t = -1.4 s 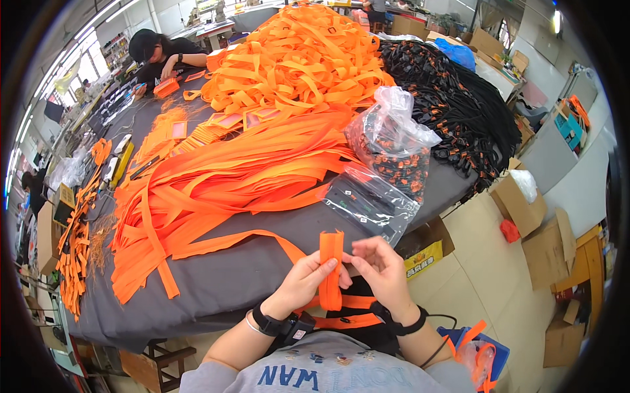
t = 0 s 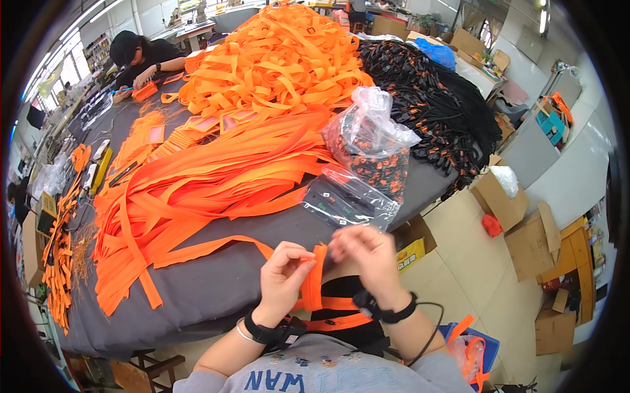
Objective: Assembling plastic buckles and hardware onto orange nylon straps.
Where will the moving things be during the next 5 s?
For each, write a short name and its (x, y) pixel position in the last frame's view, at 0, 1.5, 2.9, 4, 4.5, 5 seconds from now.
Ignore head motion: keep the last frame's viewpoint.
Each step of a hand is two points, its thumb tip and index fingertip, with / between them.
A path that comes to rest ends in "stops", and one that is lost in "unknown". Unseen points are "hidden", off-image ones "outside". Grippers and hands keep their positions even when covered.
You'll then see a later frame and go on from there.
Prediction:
left hand: (313, 263)/(313, 258) (316, 268)/(318, 262) (318, 272)/(321, 256) (317, 273)/(318, 263) (319, 274)/(321, 266) (323, 278)/(327, 274)
right hand: (348, 237)/(341, 235) (391, 126)/(389, 123) (331, 271)/(329, 260) (329, 272)/(325, 267) (331, 270)/(330, 261) (339, 273)/(337, 268)

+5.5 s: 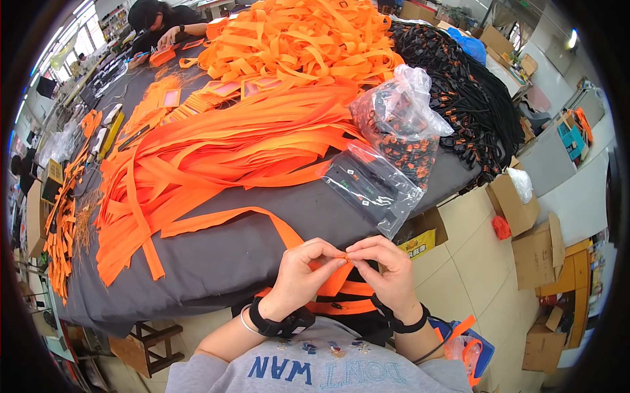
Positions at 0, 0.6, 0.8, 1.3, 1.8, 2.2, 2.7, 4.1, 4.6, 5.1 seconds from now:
zipper slider with black pull tab: (348, 256) (347, 259) (358, 258) (343, 239) (347, 244) (351, 250) (354, 254) (344, 268) (340, 274) (341, 266)
left hand: (341, 261)/(342, 256) (339, 264)/(341, 252) (341, 267)/(345, 251) (331, 252)/(334, 239) (332, 255)/(338, 241) (335, 258)/(343, 244) (336, 264)/(345, 253) (336, 271)/(342, 262) (338, 272)/(341, 266) (346, 277)/(338, 276)
right hand: (354, 262)/(353, 255) (354, 263)/(353, 257) (355, 262)/(356, 248) (341, 264)/(345, 259) (346, 257)/(346, 255) (346, 259)/(348, 259) (347, 261)/(349, 261) (343, 272)/(345, 262) (347, 265)/(346, 255) (394, 233)/(393, 231)

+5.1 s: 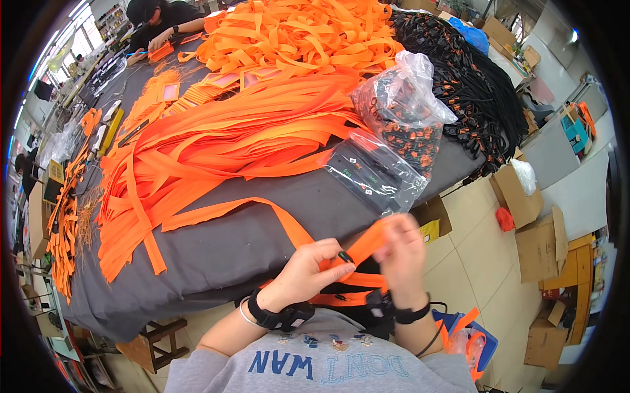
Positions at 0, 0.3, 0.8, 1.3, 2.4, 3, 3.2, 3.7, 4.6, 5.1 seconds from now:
orange zipper strap: (333, 265) (347, 272) (327, 234) (316, 256) (330, 267) (330, 251) (312, 253) (310, 251) (313, 250) (322, 249)
zipper slider with black pull tab: (345, 257) (371, 264) (467, 252) hidden hidden hidden hidden hidden hidden hidden
zipper slider with black pull tab: hidden hidden hidden hidden hidden hidden hidden hidden (438, 118) (332, 234)
left hand: (350, 269)/(341, 267) (339, 282)/(337, 275) (212, 224)/(214, 216) (302, 279)/(301, 260) (323, 240)/(320, 228) (328, 247)/(329, 235) (313, 238)/(316, 230) (312, 232)/(312, 220) (316, 231)/(315, 225) (325, 234)/(325, 225)
right hand: (399, 223)/(397, 221) (508, 213)/(504, 206) (538, 245)/(537, 238) (335, 262)/(331, 249) (337, 232)/(333, 224) (352, 220)/(350, 218) (439, 122)/(439, 119) (400, 113)/(402, 107) (438, 124)/(437, 114) (335, 232)/(332, 219)

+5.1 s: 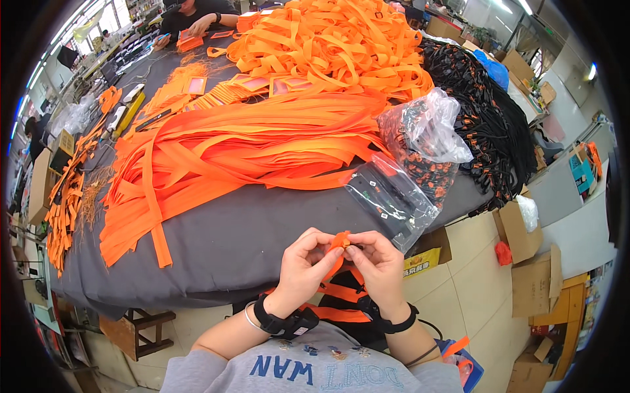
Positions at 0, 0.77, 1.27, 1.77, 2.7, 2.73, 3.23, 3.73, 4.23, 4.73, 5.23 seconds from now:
zipper slider with black pull tab: (348, 252) (357, 242) (353, 250) (362, 250) (350, 236) (351, 237) (358, 246) (344, 271) stops
left hand: (340, 251)/(341, 242) (339, 251)/(342, 247) (343, 256)/(344, 251) (347, 260)/(349, 246) (335, 250)/(341, 238) (336, 250)/(342, 239) (341, 257)/(349, 246) (339, 268)/(349, 252) (335, 269)/(345, 257) stops
right hand: (350, 250)/(349, 238) (362, 247)/(358, 237) (360, 253)/(353, 243) (358, 252)/(360, 238) (351, 256)/(347, 254) (351, 256)/(347, 255) (351, 259)/(352, 260) (351, 265)/(353, 259) (345, 272)/(351, 260) stops

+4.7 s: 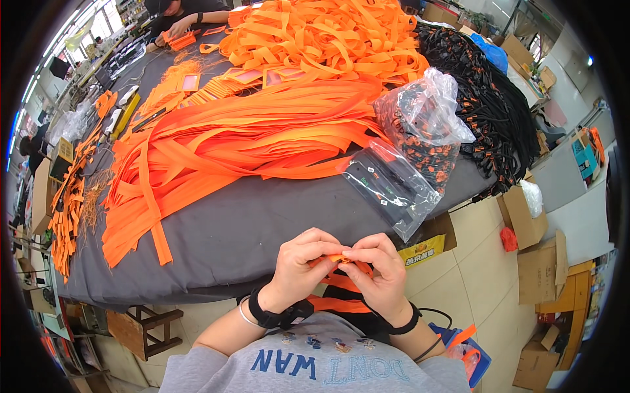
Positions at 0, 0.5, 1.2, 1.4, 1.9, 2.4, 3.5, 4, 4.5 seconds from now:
orange zipper strap: (335, 259) (338, 258) (336, 264) (338, 264) (339, 266) (342, 259) (395, 265) (378, 292) (367, 292)
zipper slider with black pull tab: (345, 260) (345, 259) (343, 263) (347, 265) (344, 271) (347, 270) (337, 291) (400, 298) hidden
left hand: (334, 259)/(346, 249) (337, 260)/(349, 249) (339, 262)/(345, 253) (339, 262)/(348, 253) (339, 264)/(345, 255) (342, 263)/(346, 256) (346, 283)/(344, 283) (322, 291)/(326, 281) (339, 294)/(347, 281)
right hand: (342, 266)/(346, 253) (344, 263)/(349, 251) (344, 267)/(346, 255) (349, 268)/(350, 254) (350, 268)/(350, 255) (351, 263)/(351, 252) (510, 222)/(503, 222) (493, 287)/(489, 289) (532, 216)/(533, 202)

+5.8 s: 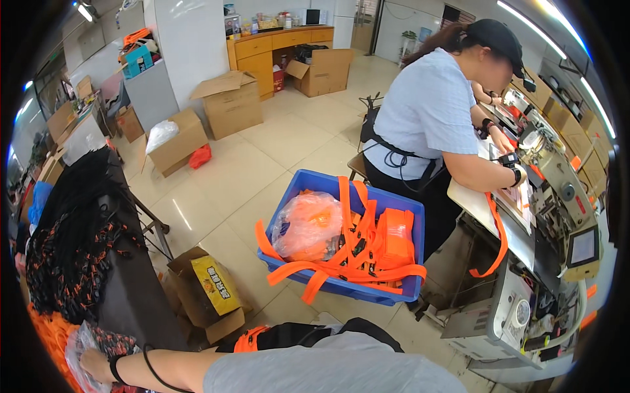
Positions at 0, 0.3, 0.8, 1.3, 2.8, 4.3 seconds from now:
zipper slider with black pull tab: hidden hidden hidden (91, 354) outside outside
right hand: (91, 369)/(93, 369) (90, 371)/(88, 370) (84, 354)/(83, 354) (94, 352)/(85, 348) outside outside

